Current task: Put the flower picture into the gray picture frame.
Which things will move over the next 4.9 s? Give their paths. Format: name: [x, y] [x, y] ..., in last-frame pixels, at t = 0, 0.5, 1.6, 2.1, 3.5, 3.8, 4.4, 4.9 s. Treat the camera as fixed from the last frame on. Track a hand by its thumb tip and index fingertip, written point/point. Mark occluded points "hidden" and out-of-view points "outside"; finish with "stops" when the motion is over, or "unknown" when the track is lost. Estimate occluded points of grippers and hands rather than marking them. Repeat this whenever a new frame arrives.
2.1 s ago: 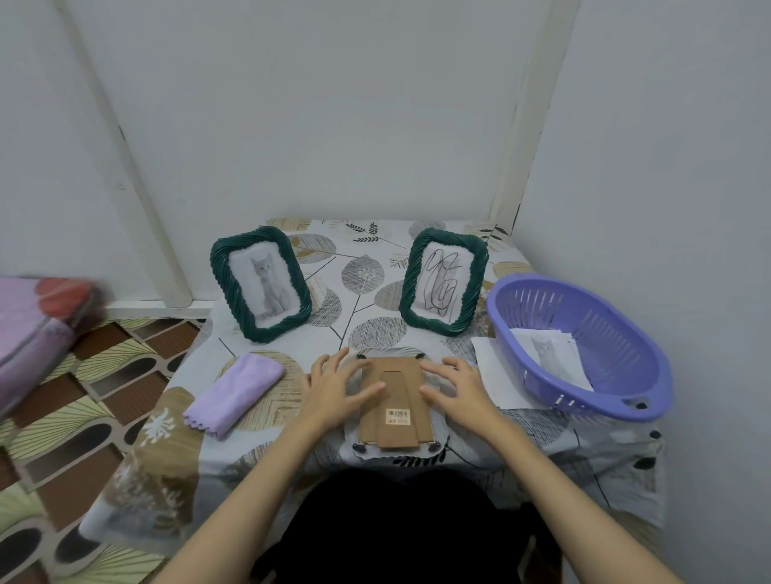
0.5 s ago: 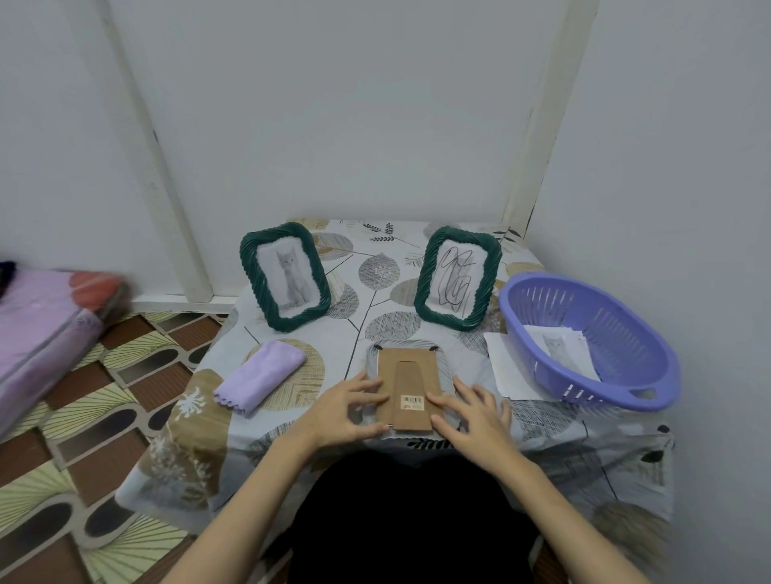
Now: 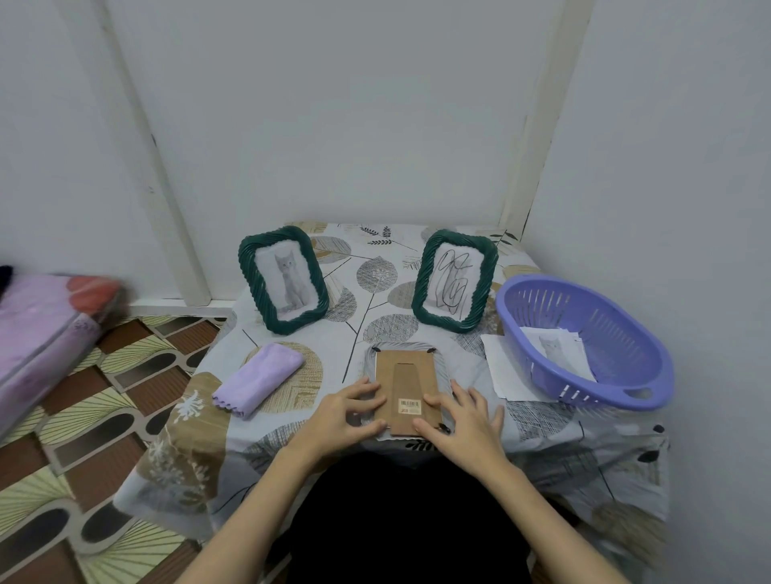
gray picture frame: [405, 391] [406, 394] [403, 392] [404, 392] hidden [407, 365] [392, 385] [391, 378]
left hand: [389, 420]/[386, 399] [376, 410]/[376, 386] [381, 423]/[383, 398] [379, 421]/[381, 403] [365, 337]/[388, 340] [402, 385]/[372, 350] [384, 399]/[349, 355] [252, 377]/[236, 364]
right hand: [414, 422]/[421, 399] [417, 424]/[423, 398] [416, 424]/[421, 399] [417, 421]/[421, 396] [435, 378]/[415, 340] [444, 368]/[447, 341] [403, 425]/[424, 374] [405, 423]/[420, 376]

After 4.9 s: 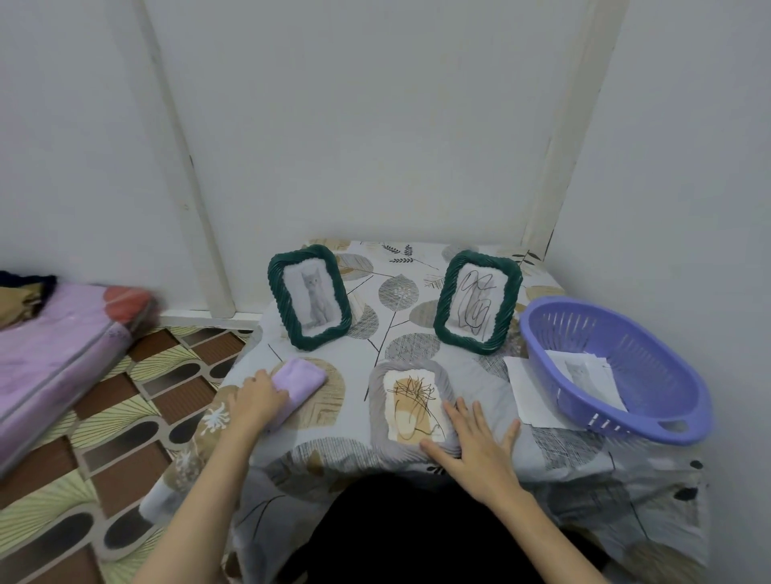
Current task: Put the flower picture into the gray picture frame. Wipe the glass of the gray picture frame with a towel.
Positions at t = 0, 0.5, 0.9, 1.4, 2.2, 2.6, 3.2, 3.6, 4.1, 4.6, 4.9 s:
gray picture frame: [413, 408] [413, 408] [419, 405] [405, 397] [396, 403] [395, 400] [401, 399] stops
lilac towel: [293, 385] [387, 381] [446, 369] [426, 402] [399, 393] [395, 385] [412, 408] [415, 401] [423, 420] [434, 417] [425, 404]
left hand: [277, 392]/[261, 378] [384, 374]/[389, 367] [383, 376]/[383, 368] [395, 446]/[385, 370] [393, 443]/[384, 370] [398, 440]/[383, 376] [392, 451]/[382, 378] stops
right hand: [428, 446]/[442, 397] [419, 380]/[412, 385] [452, 391]/[448, 367] [427, 412]/[420, 397] [401, 406]/[397, 396] [392, 393]/[389, 388] [408, 411]/[403, 405] [409, 400]/[406, 392] [426, 426]/[421, 419] [438, 419]/[430, 408] [428, 413]/[427, 409]

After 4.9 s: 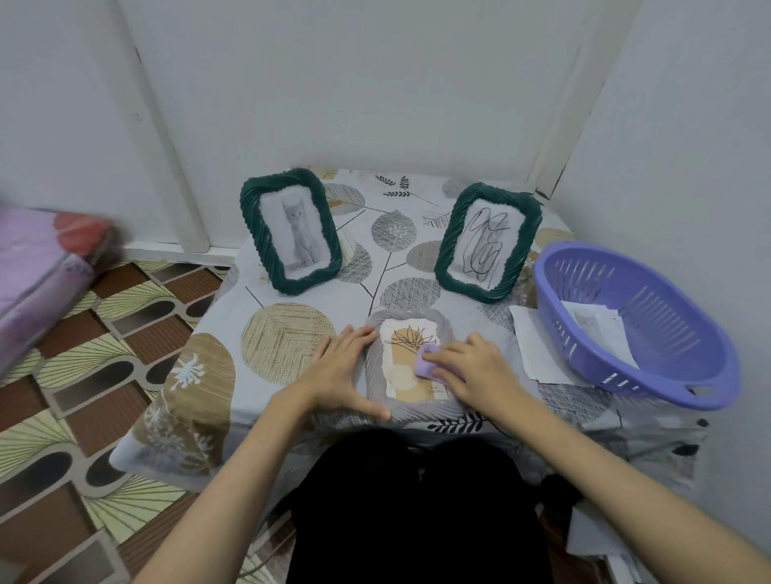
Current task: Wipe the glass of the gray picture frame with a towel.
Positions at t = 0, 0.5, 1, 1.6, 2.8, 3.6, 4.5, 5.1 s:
lilac towel: [428, 361] [400, 331] [393, 342] [398, 336] [393, 333] [396, 370] [445, 369] [442, 353]
left hand: [393, 416]/[378, 329] [392, 415]/[378, 329] [389, 414]/[377, 329] [387, 414]/[378, 328] [391, 413]/[376, 328] [395, 414]/[380, 340] [397, 416]/[380, 342] [416, 347]/[417, 321]
right hand: [429, 369]/[427, 363] [399, 323]/[397, 315] [396, 343]/[388, 331] [393, 332]/[395, 329] [378, 329]/[383, 327] [388, 376]/[387, 375] [442, 367]/[439, 360] [469, 360]/[449, 315]

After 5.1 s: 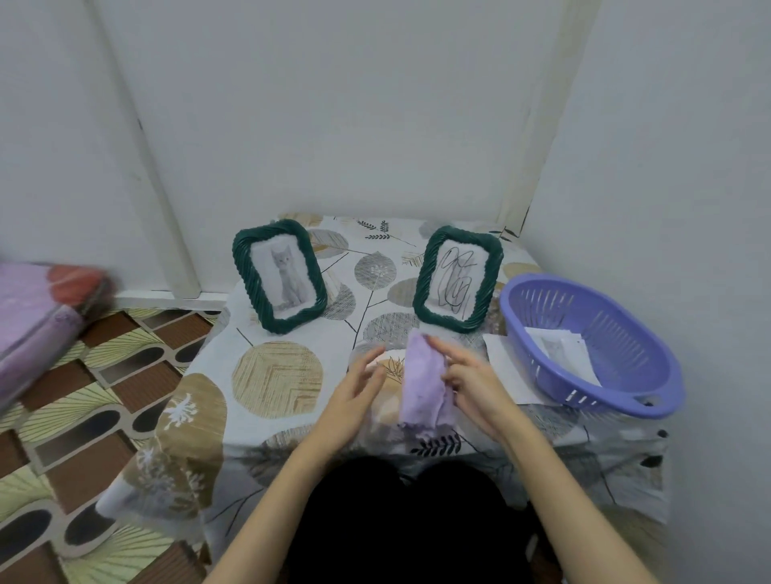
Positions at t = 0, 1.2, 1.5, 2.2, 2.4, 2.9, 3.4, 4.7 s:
gray picture frame: [393, 395] [400, 388] [404, 375] [403, 344] [389, 316] [369, 255] [370, 261] [370, 263]
lilac towel: [424, 383] [285, 396] stops
left hand: [391, 373]/[393, 349] [371, 407]/[372, 361] [371, 375]/[366, 325] [365, 341]/[367, 287] [358, 317]/[357, 261] [348, 261]/[346, 211] [348, 265]/[348, 217] [444, 276]/[440, 233]
right hand: [442, 384]/[423, 344] [430, 406]/[441, 363] [439, 397]/[451, 342] [434, 324]/[453, 256] [423, 302]/[419, 254] [393, 252]/[381, 223] [391, 253]/[381, 228] [485, 276]/[489, 228]

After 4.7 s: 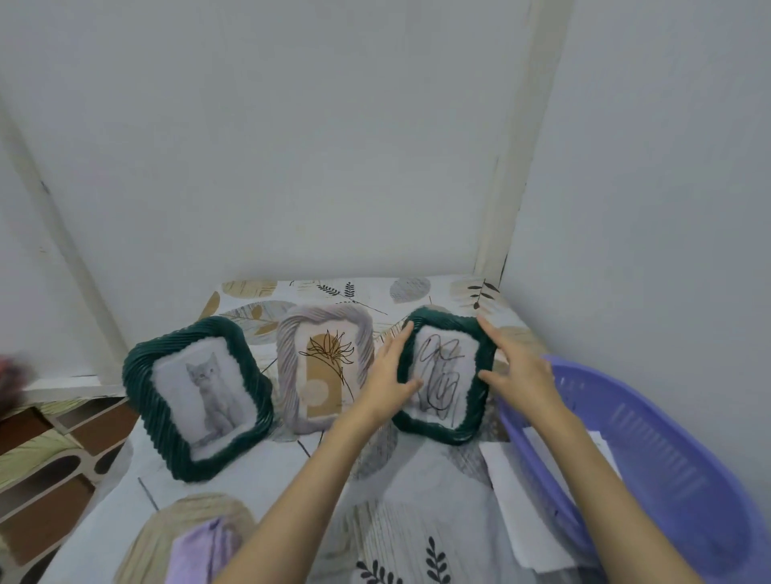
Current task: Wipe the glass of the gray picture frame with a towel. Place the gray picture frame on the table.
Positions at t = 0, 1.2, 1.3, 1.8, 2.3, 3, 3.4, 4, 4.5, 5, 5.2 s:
green picture frame with scribbled glass: [442, 376] [396, 524] [399, 547] outside outside [371, 568] [370, 565] [371, 570] [370, 563] [370, 567] [369, 554]
brown cardboard frame backing: hidden [388, 520] [394, 545] outside outside [368, 570] [368, 564] [369, 570] [370, 565] [369, 568] [367, 555]
left hand: [424, 378]/[415, 321] [378, 478]/[342, 401] [363, 496]/[325, 424] [320, 522]/[322, 489] [323, 493]/[326, 479] [333, 508]/[333, 470] outside/[341, 567] outside outside outside/[337, 583] [338, 571]/[326, 539]
right hand: [477, 372]/[475, 311] [446, 430]/[433, 391] [436, 432]/[434, 401] [408, 508]/[406, 470] [402, 488]/[405, 468] outside/[404, 496] outside/[402, 536] outside outside outside/[419, 576] [399, 569]/[404, 551]

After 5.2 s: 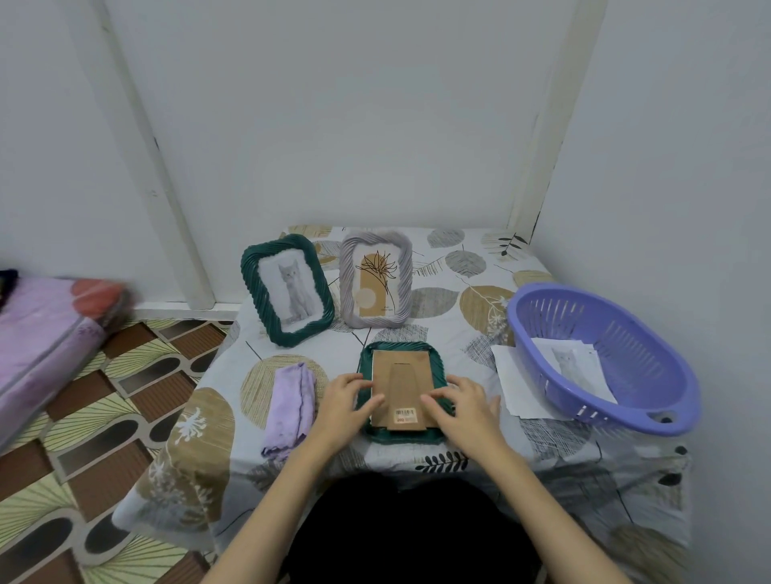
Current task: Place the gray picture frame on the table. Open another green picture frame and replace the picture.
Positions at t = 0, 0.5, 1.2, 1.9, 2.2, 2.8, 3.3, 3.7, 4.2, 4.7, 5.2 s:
green picture frame with scribbled glass: [402, 391] [403, 394] [407, 394] [405, 391] [424, 394] [413, 392] stops
brown cardboard frame backing: [401, 389] [405, 377] [408, 373] [331, 369] [326, 380] [326, 387] stops
white picture sheet: hidden hidden hidden [407, 389] [407, 389] [407, 389] [412, 384] [416, 381] [418, 375] [512, 341] [552, 365]
purple plastic basket: [602, 358] [602, 358] [602, 358] [602, 358] [602, 358] [602, 358] [602, 358] [602, 358] [602, 358] [603, 352] [622, 342]
left hand: [381, 395]/[373, 383] [402, 398]/[396, 380] [394, 397]/[391, 382] [312, 384]/[310, 363] [309, 389]/[309, 369] [398, 384]/[378, 364] [411, 401]/[380, 372] [405, 393]/[383, 365] [400, 390]/[401, 363] [473, 361]/[475, 330] [526, 396]/[510, 356]
right hand: [422, 395]/[426, 392] [412, 402]/[420, 390] [428, 388]/[421, 383] [452, 386]/[449, 364] [474, 390]/[465, 370] [420, 396]/[443, 383] [423, 402]/[441, 377] [426, 401]/[442, 376] [430, 397]/[444, 368] [556, 377]/[544, 348] [593, 343]/[586, 316]

